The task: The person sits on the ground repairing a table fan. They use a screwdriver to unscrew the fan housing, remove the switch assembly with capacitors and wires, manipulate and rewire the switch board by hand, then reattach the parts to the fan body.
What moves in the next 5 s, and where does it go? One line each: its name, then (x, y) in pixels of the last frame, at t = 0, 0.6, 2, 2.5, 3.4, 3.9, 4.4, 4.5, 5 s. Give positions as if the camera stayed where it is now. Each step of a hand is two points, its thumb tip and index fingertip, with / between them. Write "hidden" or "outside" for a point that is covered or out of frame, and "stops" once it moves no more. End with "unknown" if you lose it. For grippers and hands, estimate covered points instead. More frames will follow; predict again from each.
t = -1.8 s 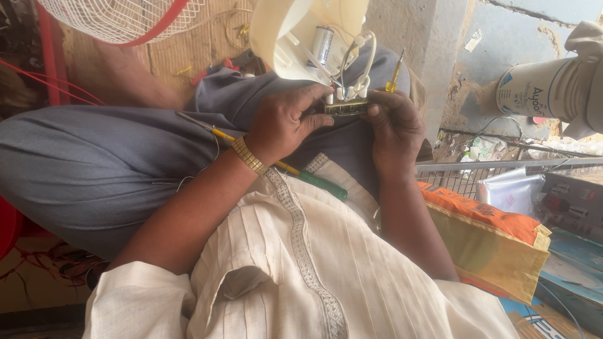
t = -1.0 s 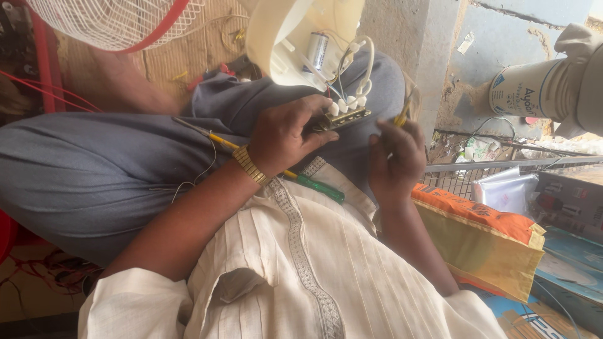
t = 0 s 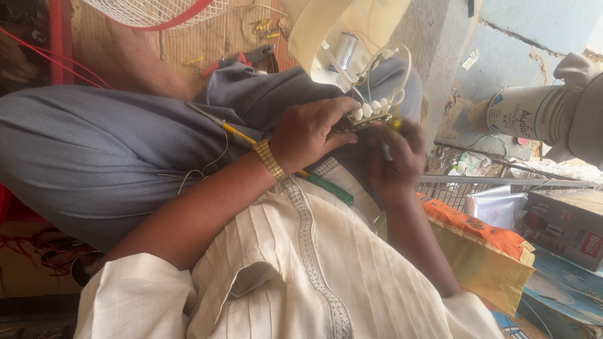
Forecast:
switch assembly with four white buttons: (369, 116) (363, 114) (371, 109) (372, 116) (348, 111) (354, 110) (349, 112) (348, 113) (335, 113)
small yellow screwdriver: (395, 123) (386, 146) (350, 171) (347, 174) (379, 127) (377, 125) (375, 130) (374, 130) (364, 132)
left hand: (355, 139)/(355, 104) (349, 132)/(348, 93) (359, 140)/(349, 115) (360, 144)/(349, 113) (328, 114)/(334, 106) (335, 116)/(335, 102) (340, 119)/(334, 109) (340, 120)/(333, 109) (325, 118)/(326, 112)
right hand: (378, 136)/(380, 126) (382, 152)/(385, 142) (368, 126)/(380, 114) (361, 179)/(366, 169) (384, 136)/(384, 129) (383, 137)/(382, 125) (380, 141)/(380, 128) (379, 140)/(379, 129) (367, 139)/(371, 129)

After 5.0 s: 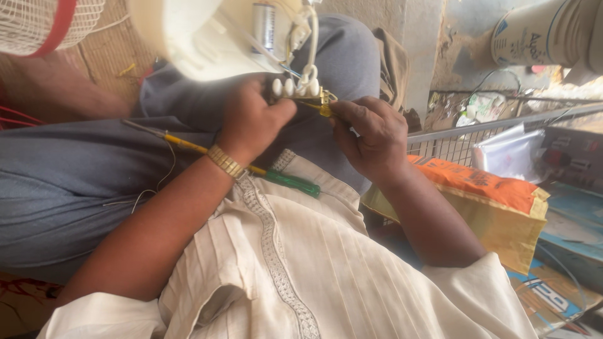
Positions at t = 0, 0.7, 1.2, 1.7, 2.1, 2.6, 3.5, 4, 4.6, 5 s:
switch assembly with four white buttons: (299, 92) (284, 93) (277, 89) (278, 101) (299, 91) (309, 88) (314, 92) (312, 99) (316, 92) (318, 89)
small yellow screwdriver: (326, 110) (321, 111) (318, 109) (321, 114) (337, 143) (323, 166) (318, 177) stops
left hand: (289, 100)/(290, 92) (275, 104)/(280, 90) (270, 102)/(273, 90) (263, 112)/(266, 85) (284, 117)/(274, 83) (294, 109)/(280, 77) (299, 115)/(292, 74) (296, 122)/(295, 83) (300, 117)/(288, 77) (301, 111)/(289, 75)
right hand: (336, 116)/(334, 105) (324, 118)/(327, 104) (315, 115)/(321, 103) (323, 121)/(326, 110) (340, 148)/(340, 135) (327, 136)/(331, 123) (329, 97)/(334, 79) (337, 101)/(339, 91) (343, 98)/(347, 87) (345, 95)/(349, 86)

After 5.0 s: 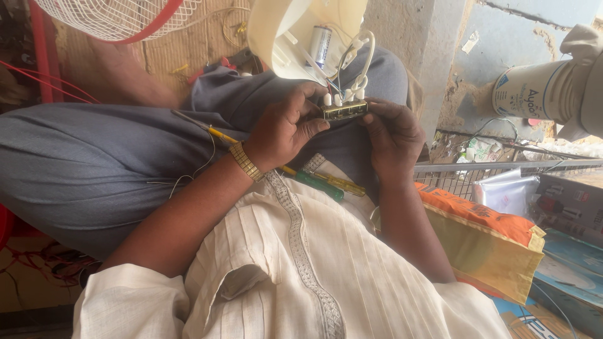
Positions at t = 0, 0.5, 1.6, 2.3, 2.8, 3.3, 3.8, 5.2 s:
switch assembly with four white buttons: (345, 107) (343, 106) (333, 105) (340, 106) (340, 104) (345, 107) (340, 108) (308, 104)
small yellow screwdriver: (340, 184) (340, 184) (340, 184) (336, 187) (373, 135) (366, 129) (365, 127) (354, 127)
left hand: (328, 124)/(322, 91) (327, 120)/(324, 94) (315, 122)/(312, 95) (318, 115)/(320, 93) (319, 113)/(321, 91) (324, 118)/(324, 97) (327, 117)/(327, 95) (300, 115)/(305, 98)
right hand: (367, 116)/(372, 108) (365, 115)/(370, 107) (354, 111)/(358, 103) (342, 193)/(341, 182) (378, 143)/(375, 130) (377, 134)/(373, 122) (370, 134)/(369, 119) (341, 137)/(345, 124)

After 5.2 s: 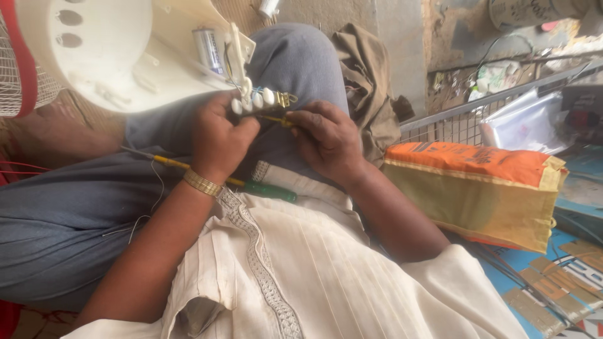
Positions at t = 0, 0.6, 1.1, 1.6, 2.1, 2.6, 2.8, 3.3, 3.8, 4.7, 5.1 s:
switch assembly with four white buttons: (257, 103) (263, 107) (262, 100) (255, 100) (241, 100) (238, 105) (244, 107) (264, 102) (282, 96) stops
small yellow screwdriver: (286, 122) (289, 123) (290, 117) (289, 117) (287, 117) (292, 121) (308, 141) (278, 174) stops
left hand: (253, 116)/(253, 97) (257, 120)/(257, 99) (259, 115)/(259, 101) (254, 115)/(252, 101) (239, 113)/(242, 103) (236, 119)/(237, 105) (229, 127)/(230, 100) (245, 117)/(235, 94) (261, 115)/(251, 88) (274, 128)/(262, 91) (271, 124)/(251, 89)
right hand: (296, 127)/(291, 115) (300, 130)/(296, 117) (301, 120)/(297, 108) (294, 124)/(292, 109) (282, 126)/(282, 111) (287, 133)/(286, 115) (309, 149)/(304, 135) (299, 116)/(299, 88) (315, 98)/(311, 88) stops

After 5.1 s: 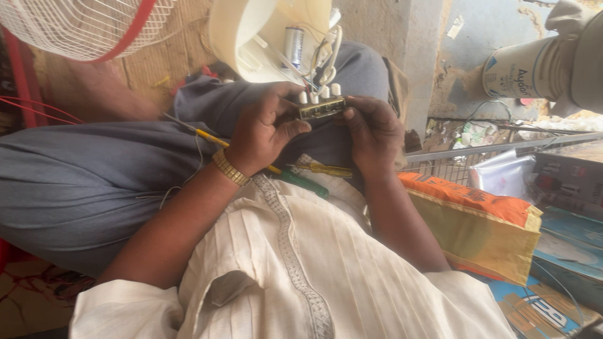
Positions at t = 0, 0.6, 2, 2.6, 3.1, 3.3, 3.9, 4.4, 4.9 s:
switch assembly with four white buttons: (321, 105) (315, 104) (319, 105) (330, 105) (340, 106) (341, 109) (326, 104) (312, 115) (313, 124)
small yellow screwdriver: (328, 169) (328, 169) (328, 169) (328, 169) (328, 169) (328, 169) (360, 137) (370, 122) (373, 119)
left hand: (310, 125)/(299, 90) (302, 123)/(292, 92) (309, 128)/(304, 90) (323, 129)/(316, 89) (340, 133)/(324, 85) (335, 130)/(324, 91) (312, 121)/(303, 89) (292, 120)/(297, 103) (292, 129)/(298, 109)
right hand: (348, 111)/(350, 101) (343, 111)/(344, 102) (320, 125)/(321, 114) (331, 122)/(332, 114) (351, 116)/(365, 100) (360, 130)/(371, 119) (367, 147)/(371, 131) (368, 131)/(370, 113) (373, 130)/(378, 117)

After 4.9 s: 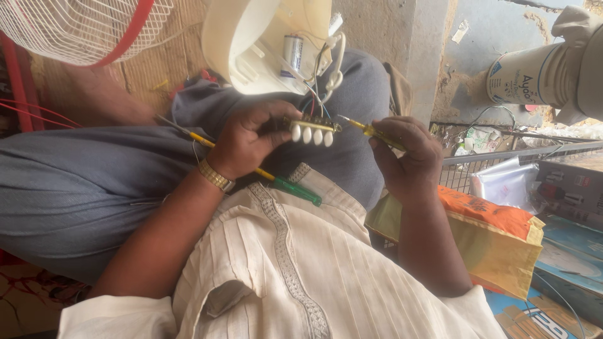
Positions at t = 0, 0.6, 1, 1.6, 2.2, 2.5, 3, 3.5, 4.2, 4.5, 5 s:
switch assembly with four white buttons: (313, 131) (316, 133) (317, 126) (315, 114) (319, 112) (319, 112) (320, 109) (317, 111) (321, 109) (320, 113) (315, 114)
small yellow screwdriver: (371, 132) (357, 135) (361, 137) (342, 146) (327, 138) (322, 138) (327, 138) (324, 138) (312, 133) (318, 136) (322, 138)
left hand: (291, 135)/(297, 116) (294, 137)/(299, 115) (296, 136)/(298, 114) (289, 118)/(290, 107) (294, 119)/(294, 106) (296, 119)/(297, 109) (298, 115)/(300, 102) (303, 122)/(302, 114) (304, 122)/(305, 116) (310, 123)/(306, 114) (307, 121)/(301, 117)
right hand: (373, 139)/(378, 125) (364, 143)/(367, 131) (370, 143)/(374, 131) (356, 152)/(357, 144) (346, 142)/(342, 133) (343, 142)/(341, 133) (348, 141)/(347, 133) (339, 146)/(335, 135) (338, 139)/(338, 133) (341, 151)/(342, 147) (336, 146)/(334, 137)

